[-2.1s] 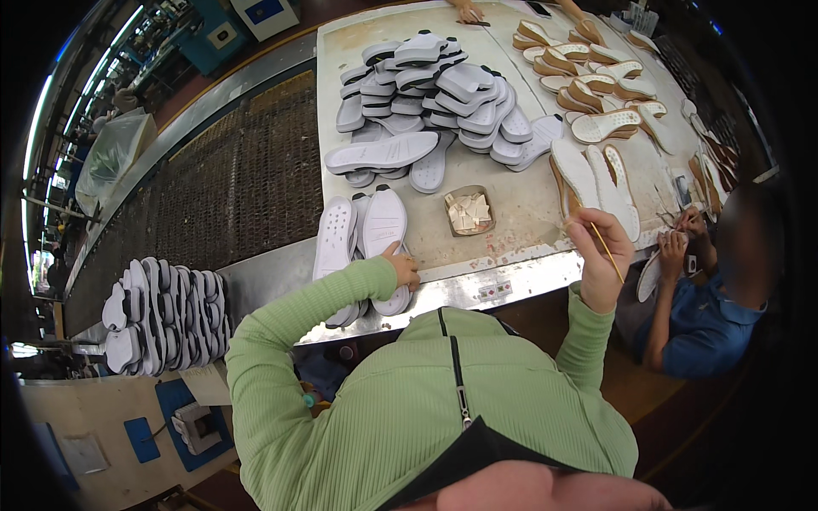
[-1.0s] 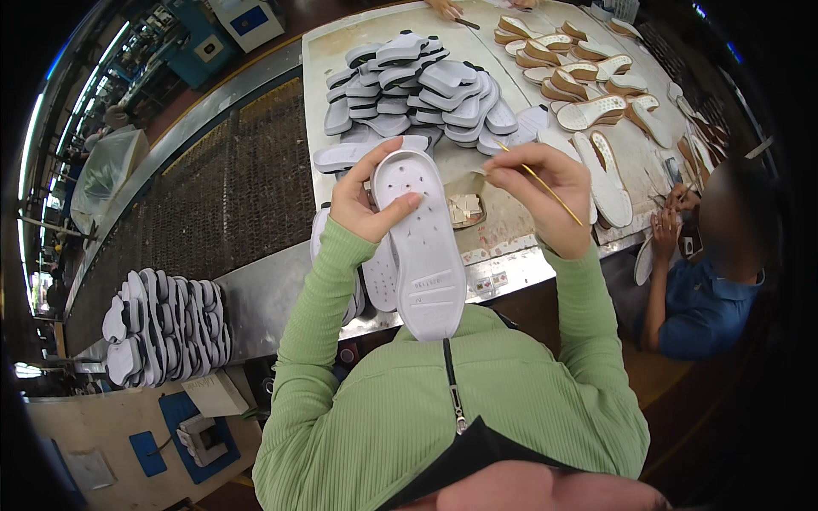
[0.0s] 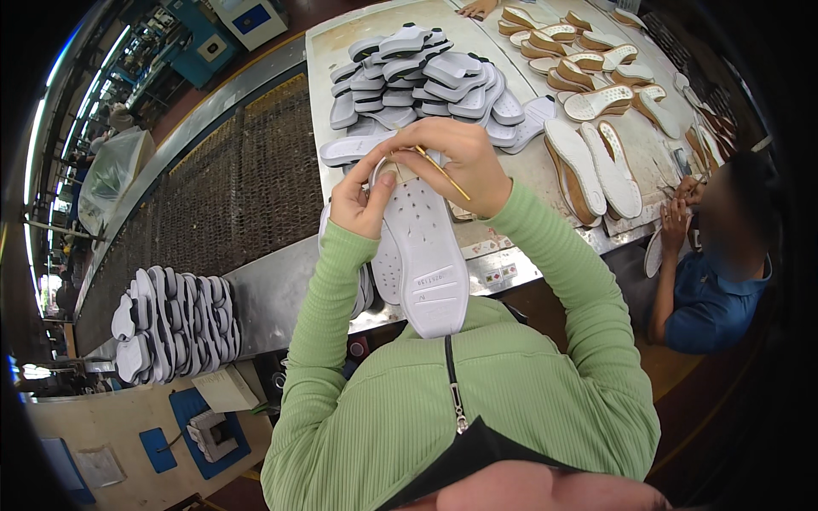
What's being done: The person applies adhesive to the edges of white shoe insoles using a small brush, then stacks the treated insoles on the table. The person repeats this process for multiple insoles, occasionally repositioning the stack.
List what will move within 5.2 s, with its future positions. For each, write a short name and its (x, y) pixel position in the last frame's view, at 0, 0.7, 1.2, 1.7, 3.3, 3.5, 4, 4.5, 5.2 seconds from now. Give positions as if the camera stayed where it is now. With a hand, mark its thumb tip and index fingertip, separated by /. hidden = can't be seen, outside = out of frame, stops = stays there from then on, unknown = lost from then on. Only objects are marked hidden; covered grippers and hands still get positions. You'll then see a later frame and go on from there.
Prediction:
thin gold brush: (442, 172) (444, 177) (447, 174) (436, 178) (487, 220) (511, 226) (504, 252) (502, 241) (502, 238)
small beige heel template: (397, 171) (389, 165) (388, 164) (395, 188) (419, 214) (436, 206) (455, 244) (454, 231) (452, 214)
white shoe insole: (426, 248) (422, 249) (422, 247) (427, 252) (430, 267) (400, 251) (368, 126) stops
white shoe insole: (326, 236) (326, 236) (326, 236) (326, 236) (326, 236) (326, 236) (326, 236) (358, 253) (366, 252)
left hand: (390, 176)/(385, 145) (384, 175)/(376, 146) (393, 177)/(381, 145) (408, 191)/(391, 151) (424, 227)/(395, 185) (366, 202)/(343, 178) (296, 126)/(284, 129) (352, 207)/(333, 194) (353, 218)/(337, 206)
right hand: (404, 156)/(400, 140) (409, 172)/(407, 151) (409, 173)/(406, 148) (416, 179)/(405, 159) (430, 213)/(419, 186) (460, 223)/(458, 199) (466, 244)/(463, 223) (464, 240)/(459, 210) (467, 226)/(466, 216)

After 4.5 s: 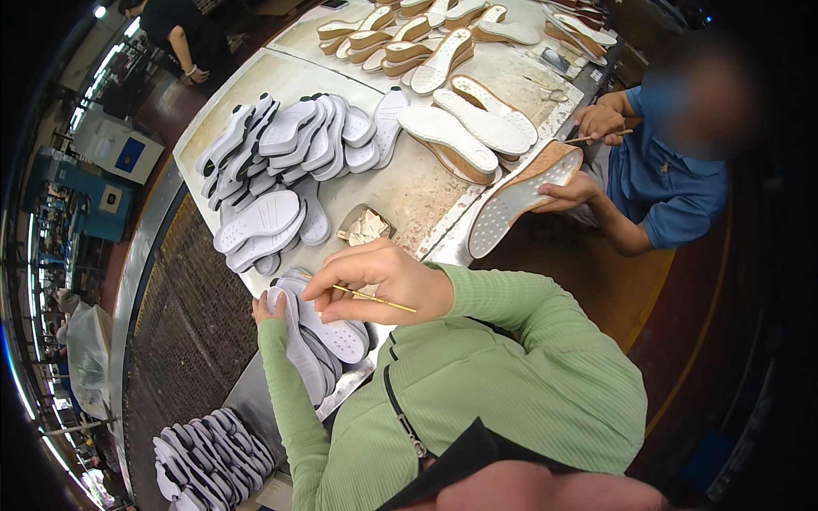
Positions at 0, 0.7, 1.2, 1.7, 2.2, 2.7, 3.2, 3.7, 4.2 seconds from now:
thin gold brush: (368, 296) (370, 291) (376, 249) (320, 244) (272, 265) (282, 250) (304, 259) stops
small beige heel template: (318, 317) (312, 300) (309, 264) (282, 285) (257, 285) (252, 276) (257, 274) stops
white shoe insole: (298, 342) (302, 339) (254, 337) (296, 348) (285, 370) (284, 368) (293, 362) stops
left hand: (284, 295)/(264, 292) (288, 305)/(271, 301) (234, 283)/(205, 254) (294, 296)/(251, 248) (272, 291)/(248, 258) (258, 285)/(243, 261) (263, 289)/(244, 264) stops
right hand: (334, 316)/(312, 297) (333, 301)/(324, 295) (333, 257)/(316, 246) (286, 261)/(276, 252) (244, 276)/(236, 268) (255, 270)/(242, 246) (271, 275)/(265, 255) (275, 276)/(264, 256) (278, 278)/(265, 259)

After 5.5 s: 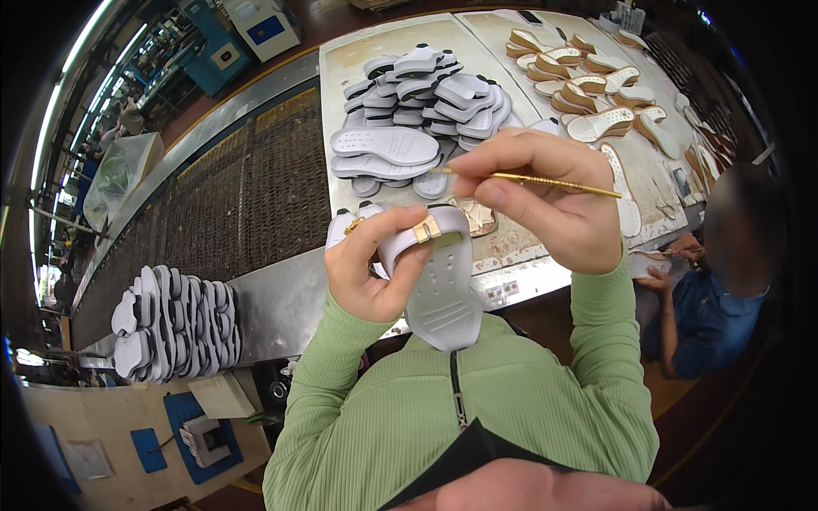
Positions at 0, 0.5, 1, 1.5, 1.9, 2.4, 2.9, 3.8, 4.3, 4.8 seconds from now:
thin gold brush: (530, 180) (477, 157) (518, 215) (536, 254) (561, 233) (565, 226) (582, 223) (459, 166) (420, 182) (411, 186)
small beige heel template: (428, 230) (433, 244) (431, 236) (452, 248) (497, 237) (506, 231) (518, 229) (404, 188) (380, 195) (377, 193)
white shoe insole: (440, 278) (440, 289) (438, 285) (405, 260) (376, 163) (383, 140) stops
white shoe insole: (392, 281) (392, 281) (392, 281) (392, 281) (392, 281) (391, 260) (406, 264) (423, 262) (411, 269) (410, 270)
left hand: (421, 247)/(413, 210) (420, 259)/(421, 222) (423, 254)/(409, 213) (382, 225)/(357, 193) (310, 149)/(295, 138) (392, 280)/(412, 267) (403, 270)/(421, 249) (412, 218)/(392, 158) (393, 219)/(379, 167) (373, 197)/(370, 167)
right hand: (487, 189)/(459, 165) (436, 228)/(446, 212) (459, 213)/(448, 191) (476, 265)/(478, 244) (510, 242)/(514, 219) (518, 234)/(521, 210) (536, 224)/(540, 201) (419, 170)/(412, 157) (387, 182)/(382, 175) (380, 184)/(372, 172)

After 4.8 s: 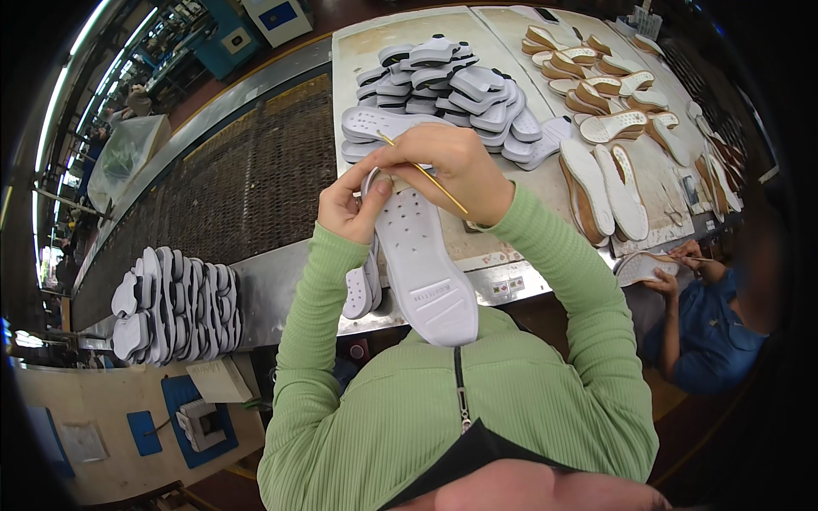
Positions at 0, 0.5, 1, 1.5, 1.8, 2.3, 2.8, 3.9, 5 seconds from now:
thin gold brush: (426, 174) (441, 178) (438, 181) (436, 185) (439, 179) (479, 177) (496, 137) (480, 251) (554, 242)
small beige heel template: (390, 179) (387, 173) (380, 174) (376, 178) (378, 181) (401, 204) (420, 222) (409, 224) (474, 243)
white shoe insole: (421, 259) (422, 255) (421, 255) (421, 255) (420, 256) (423, 260) (430, 272) (418, 264) (406, 114)
left hand: (386, 183)/(383, 153) (385, 185)/(379, 154) (376, 187)/(372, 157) (375, 193)/(370, 157) (386, 194)/(373, 158) (403, 218)/(389, 182) (420, 240)/(411, 202) (415, 236)/(384, 178) (407, 213)/(379, 188)
right hand: (394, 170)/(387, 157) (408, 181)/(404, 159) (404, 182)/(400, 161) (400, 184)/(398, 163) (407, 186)/(402, 158) (433, 179)/(412, 152) (439, 197)/(431, 184) (432, 245)/(410, 229) (503, 242)/(503, 222)

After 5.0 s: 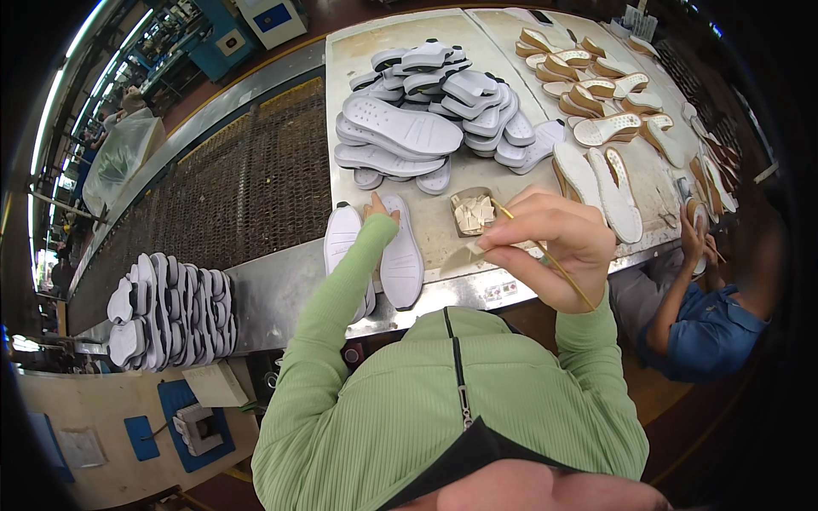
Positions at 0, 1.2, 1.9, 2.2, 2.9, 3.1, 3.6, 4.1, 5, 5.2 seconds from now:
thin gold brush: (544, 253) (477, 175) (452, 171) (451, 188) (452, 195) (455, 179) (537, 178) (481, 125) (480, 247) (547, 258)
small beige heel template: (465, 254) (420, 185) (399, 175) (394, 174) (388, 175) (394, 179) (412, 208) (428, 228) (413, 229) (460, 254)
white shoe insole: (400, 253) (433, 262) (428, 261) (425, 261) (423, 260) (424, 260) (428, 270) (436, 283) (431, 275) (406, 254)
left hand: (400, 218)/(372, 193) (426, 217)/(410, 153) (394, 194)/(384, 156) (389, 193)/(378, 158) (393, 196)/(376, 161) (401, 195)/(383, 159) (412, 230)/(396, 188) (424, 249)/(415, 209) (430, 239)/(397, 182) (371, 195)/(356, 165)
right hand: (493, 252)/(493, 233) (437, 172)/(429, 159) (415, 169)/(412, 146) (415, 183)/(414, 159) (410, 185)/(409, 160) (420, 182)/(414, 151) (474, 169)/(446, 137) (432, 207)/(440, 192) (430, 232)/(413, 214) (482, 253)/(486, 233)

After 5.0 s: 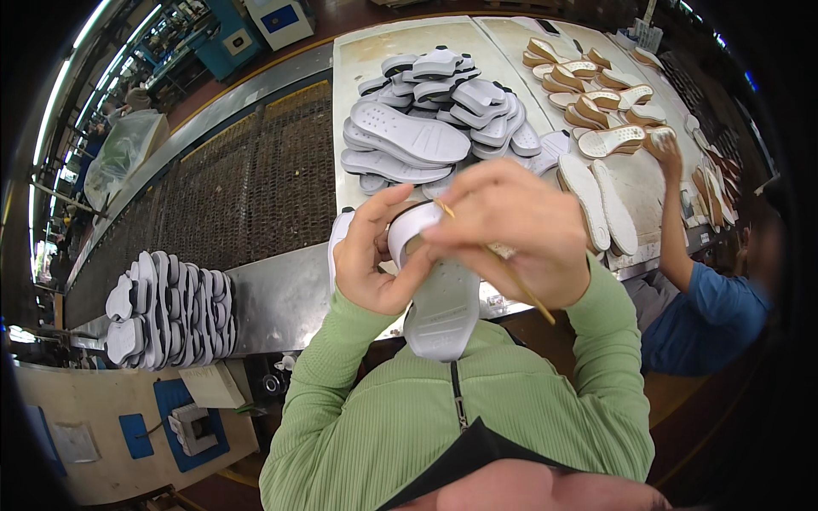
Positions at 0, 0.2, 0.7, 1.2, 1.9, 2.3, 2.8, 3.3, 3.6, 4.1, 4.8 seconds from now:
thin gold brush: (496, 259) (560, 271) (592, 255) (574, 240) (578, 243) (569, 222) (554, 191) (499, 173) (486, 182) (481, 204) (480, 210)
small beige heel template: (431, 239) (476, 266) (509, 251) (499, 228) (519, 211) (514, 205) (490, 190) (452, 181) (444, 184) (428, 178) (422, 185)
white shoe insole: (440, 284) (414, 262) (409, 123) stops
white shoe insole: (343, 255) (343, 255) (343, 255) (355, 264) (512, 237) (673, 277) (500, 248) (474, 255) (468, 259) (457, 261) (450, 268)
left hand: (442, 248)/(411, 191) (382, 201)/(367, 171) (354, 152)/(316, 139) (371, 320)/(320, 291) (308, 169)/(304, 142) (378, 164)/(388, 137) (423, 183)/(427, 159) (426, 178)/(438, 160) (431, 185)/(428, 155) (417, 193)/(413, 163) (430, 202)/(412, 170)
right hand: (446, 243)/(433, 224) (497, 265)/(503, 246) (533, 243)/(545, 224) (520, 227)/(523, 205) (535, 225)/(534, 204) (530, 208)/(530, 188) (508, 178)/(507, 154) (460, 163)/(456, 146) (451, 167)/(447, 146) (448, 188)/(448, 166) (444, 192)/(444, 169)

